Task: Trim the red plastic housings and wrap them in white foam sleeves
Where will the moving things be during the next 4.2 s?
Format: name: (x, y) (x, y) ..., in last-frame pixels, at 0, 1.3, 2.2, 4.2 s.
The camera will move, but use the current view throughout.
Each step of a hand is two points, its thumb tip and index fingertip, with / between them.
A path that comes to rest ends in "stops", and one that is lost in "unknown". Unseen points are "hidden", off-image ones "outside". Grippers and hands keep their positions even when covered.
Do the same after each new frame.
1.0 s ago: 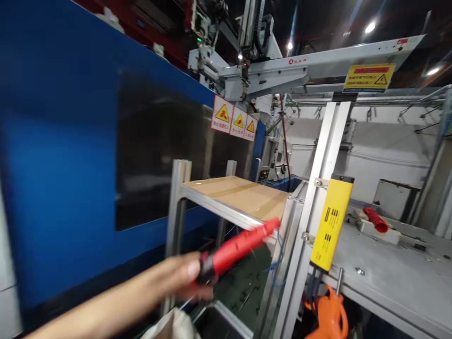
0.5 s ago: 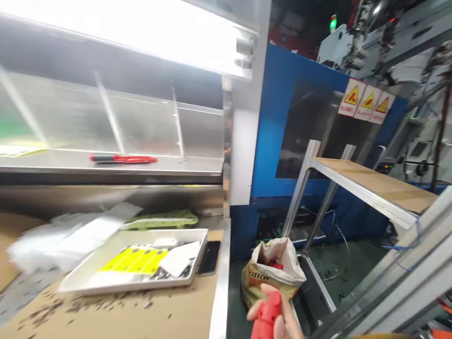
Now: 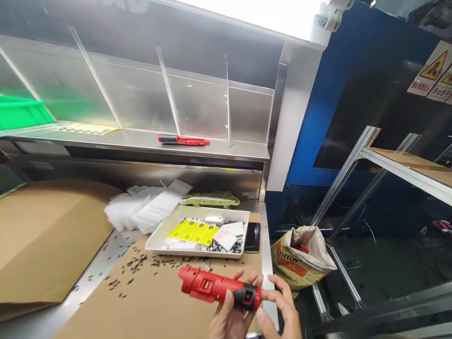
red and black plastic housing: (219, 288) (137, 244) (147, 233) (157, 216)
right hand: (259, 308)/(257, 301) (165, 240)/(166, 244) (165, 237)/(171, 236) (195, 257)/(201, 250)

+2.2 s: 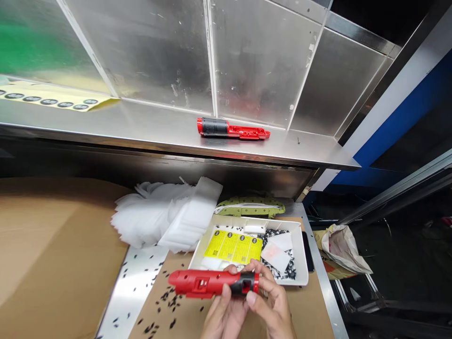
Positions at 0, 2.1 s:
red and black plastic housing: (213, 283) (268, 298)
left hand: (229, 283)/(235, 272) (251, 298)/(257, 271)
right hand: (250, 296)/(243, 278) (276, 303)/(273, 285)

